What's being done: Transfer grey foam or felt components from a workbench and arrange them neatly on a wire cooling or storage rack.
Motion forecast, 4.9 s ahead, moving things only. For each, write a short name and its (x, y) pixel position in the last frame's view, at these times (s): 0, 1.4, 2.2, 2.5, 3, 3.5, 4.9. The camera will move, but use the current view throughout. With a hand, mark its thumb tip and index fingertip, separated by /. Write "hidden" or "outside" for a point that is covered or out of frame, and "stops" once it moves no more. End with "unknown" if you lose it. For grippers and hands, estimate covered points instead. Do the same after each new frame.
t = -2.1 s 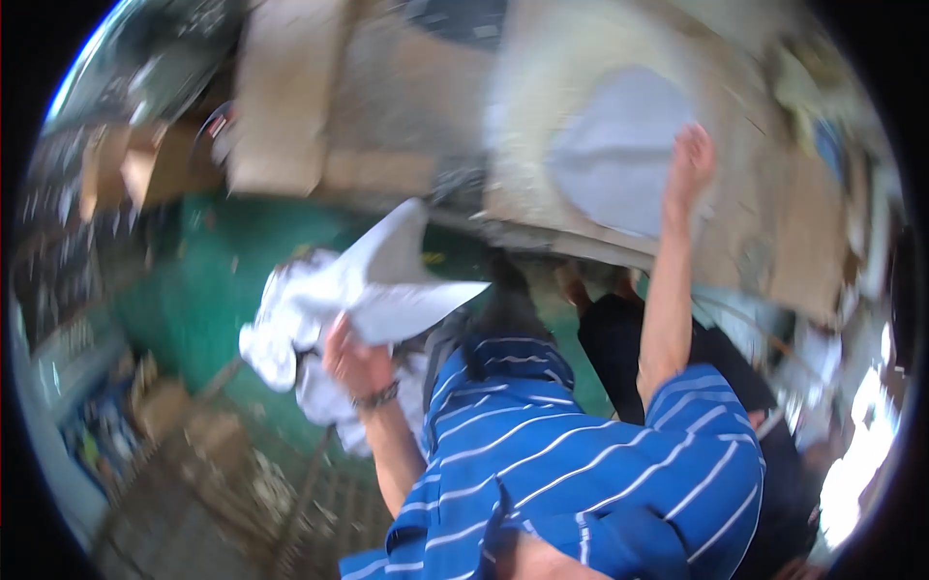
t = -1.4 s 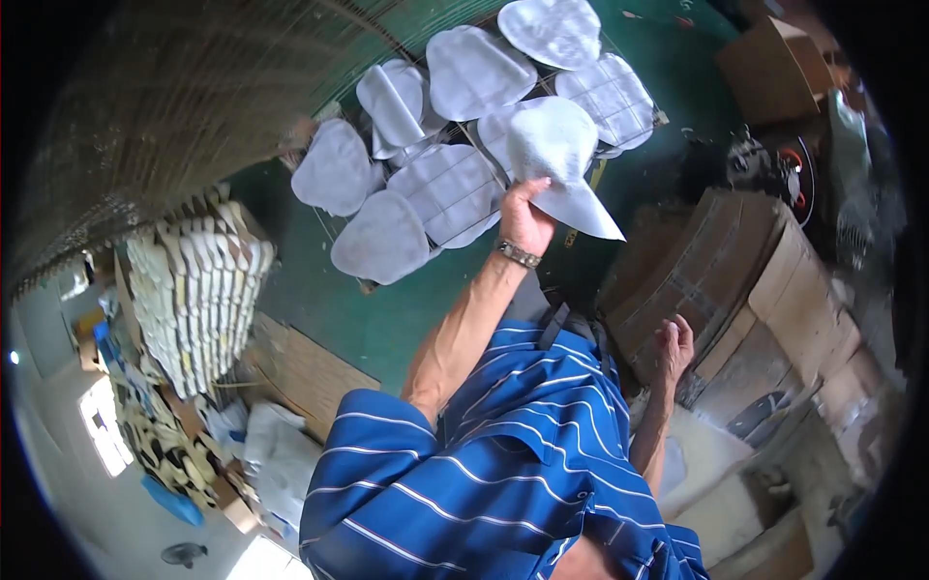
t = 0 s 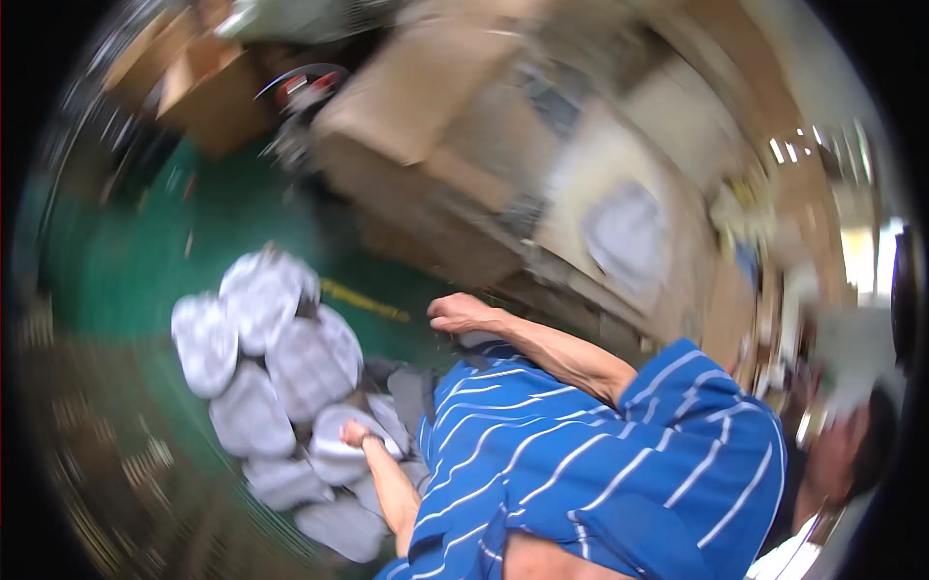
grey felt pad: (627, 239) (627, 239) (639, 225) (642, 225) (595, 188) (347, 262) (324, 356)
left hand: (352, 419)/(343, 424) (416, 309)/(408, 304) (605, 236)/(602, 243) (604, 214)/(601, 212) (610, 172)/(592, 154) (329, 315)/(313, 301) (363, 381)/(359, 380)
right hand: (439, 324)/(435, 315) (597, 265)/(606, 270) (619, 250)/(623, 255) (639, 267)/(609, 272) (617, 240)/(593, 239) (434, 226)/(419, 217) (325, 313)/(325, 293)

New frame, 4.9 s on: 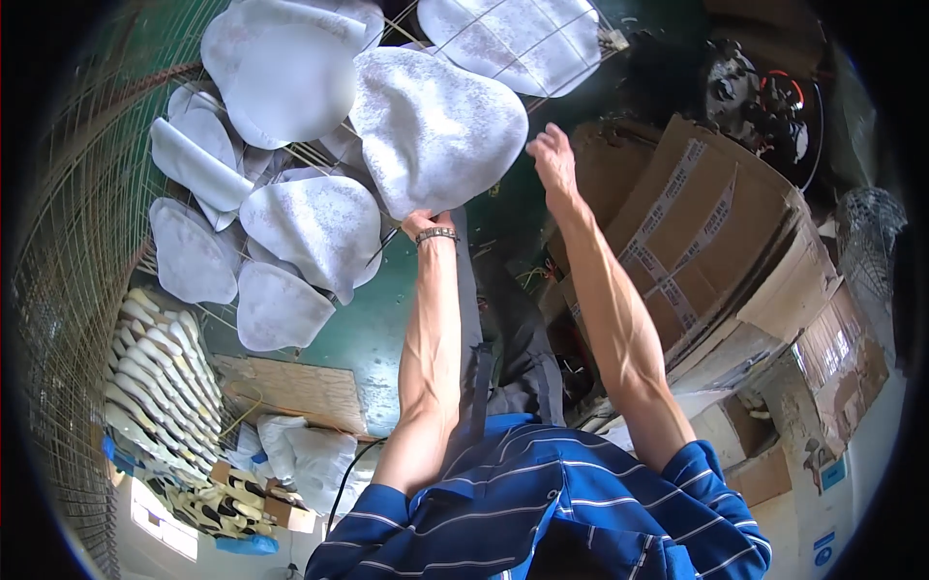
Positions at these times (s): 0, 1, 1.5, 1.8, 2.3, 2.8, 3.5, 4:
grey felt pad: (629, 431) (629, 431) (629, 431) (629, 431) (629, 431) (628, 432) (638, 446) (637, 465)
left hand: (417, 202)/(410, 185) (563, 237)/(560, 195) (609, 358)/(610, 340) (626, 402)/(631, 389) (637, 407)/(647, 403) (639, 411)/(637, 404) (652, 432)/(651, 431) (654, 461)/(654, 458)
right hand: (529, 143)/(548, 126) (585, 371)/(583, 354) (589, 404)/(587, 393) (586, 421)/(581, 414) (587, 433)/(581, 429) (604, 439)/(599, 427) (603, 413)/(600, 411) (627, 432)/(625, 431)

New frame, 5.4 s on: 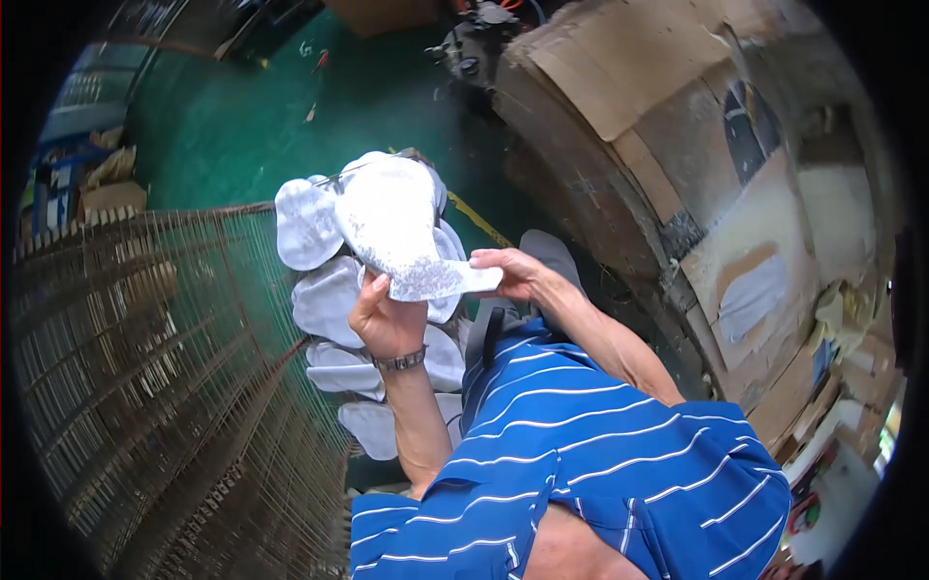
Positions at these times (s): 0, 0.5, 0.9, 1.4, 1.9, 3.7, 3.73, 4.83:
grey felt pad: (396, 229) (375, 174) (383, 193) stops
grey felt pad: (752, 297) (752, 297) (752, 297) (752, 297) (752, 297) (793, 290) (791, 289) (759, 269)
left hand: (376, 283)/(379, 238) (324, 207)/(328, 191) (348, 233)/(356, 227) (346, 242)/(346, 251) (478, 214)/(473, 205) (765, 252)/(768, 278) (767, 251)/(766, 271) (718, 254)/(720, 229)
right hand: (475, 261)/(467, 256) (436, 142)/(440, 125) (423, 192)/(422, 184) (466, 217)/(465, 214) (621, 285)/(616, 284) (807, 315)/(804, 310) (812, 314)/(809, 310) (741, 323)/(749, 325)

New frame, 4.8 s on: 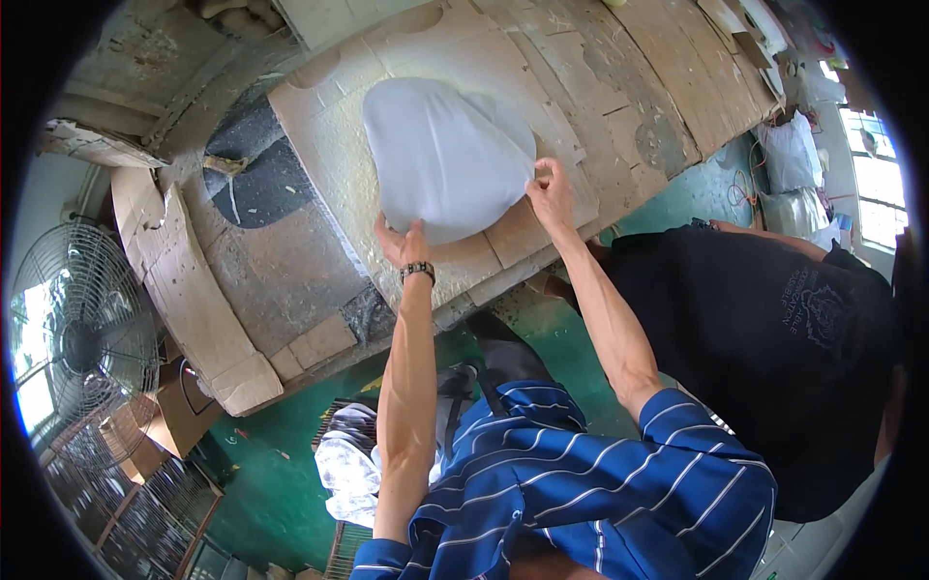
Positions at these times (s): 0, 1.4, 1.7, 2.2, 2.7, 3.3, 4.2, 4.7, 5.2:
grey felt pad: (443, 157) (455, 171) stops
left hand: (417, 226)/(384, 215) (370, 400)/(365, 394) (407, 444)/(409, 442) (428, 457)/(431, 455) (413, 468)/(412, 464) (424, 468)/(422, 464) (428, 461)/(426, 456) (414, 454)/(413, 450) (413, 442)/(410, 438)
right hand: (533, 186)/(541, 169) (409, 381)/(368, 396) (364, 435)/(326, 448) (410, 395)/(411, 344) (402, 351)/(399, 304) (405, 380)/(410, 337) (427, 404)/(371, 441) (433, 359)/(406, 383) (448, 357)/(425, 375)

